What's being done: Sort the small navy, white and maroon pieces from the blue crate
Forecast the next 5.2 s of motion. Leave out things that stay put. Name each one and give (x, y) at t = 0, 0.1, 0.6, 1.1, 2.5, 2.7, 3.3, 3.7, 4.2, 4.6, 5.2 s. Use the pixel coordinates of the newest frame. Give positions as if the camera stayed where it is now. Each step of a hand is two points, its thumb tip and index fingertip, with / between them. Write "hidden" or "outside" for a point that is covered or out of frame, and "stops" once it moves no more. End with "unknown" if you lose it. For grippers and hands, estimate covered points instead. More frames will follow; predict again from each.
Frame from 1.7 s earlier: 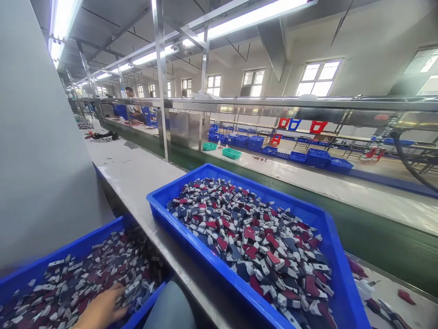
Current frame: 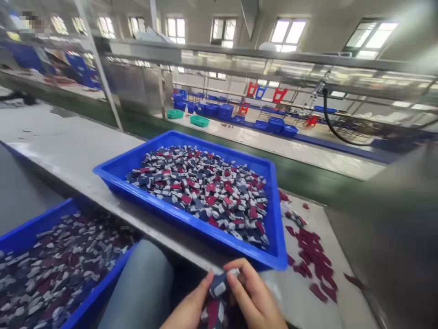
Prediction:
handful of navy, white and maroon pieces: (216, 302) (219, 319) (223, 318) (219, 325) outside outside outside outside outside outside (212, 325)
left hand: (210, 264)/(220, 285) (216, 274)/(227, 319) (219, 279)/(239, 323) (224, 288)/(230, 324) (230, 300)/(235, 305) (233, 305)/(240, 319) unknown
right hand: (232, 273)/(226, 276) (234, 274)/(229, 278) (246, 281)/(238, 284) (246, 300)/(231, 308) outside outside (231, 304)/(241, 309) (240, 291)/(249, 296) (218, 311)/(215, 307) (236, 308)/(229, 296) (237, 282)/(238, 290)

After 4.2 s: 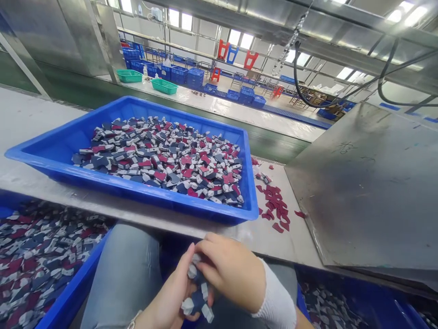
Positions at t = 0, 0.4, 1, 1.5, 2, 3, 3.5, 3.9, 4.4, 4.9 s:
handful of navy, white and maroon pieces: (197, 292) (200, 284) (198, 275) (197, 276) (188, 290) (191, 305) (194, 311) (200, 313) (221, 312) (206, 289)
small navy, white and maroon piece: hidden hidden (216, 259) (216, 258) (223, 251) hidden hidden hidden hidden hidden
small navy, white and maroon piece: hidden hidden hidden hidden (197, 265) (200, 273) (209, 257) (211, 253) (219, 247) (223, 252)
left hand: (195, 244)/(218, 261) (205, 249)/(214, 251) (218, 271)/(205, 265) (218, 271)/(205, 264) (194, 253)/(206, 258) (196, 249)/(200, 292) (203, 249)/(204, 290) (204, 250)/(212, 291) (228, 298)/(231, 312) (217, 307)/(218, 287)
right hand: (202, 264)/(200, 261) (218, 257)/(211, 249) (217, 238)/(219, 243) (216, 241)/(215, 244) (228, 235)/(225, 240) (200, 261)/(207, 261) (207, 241)/(212, 249) (209, 235)/(214, 247) (218, 229)/(219, 241) (221, 238)/(228, 244)

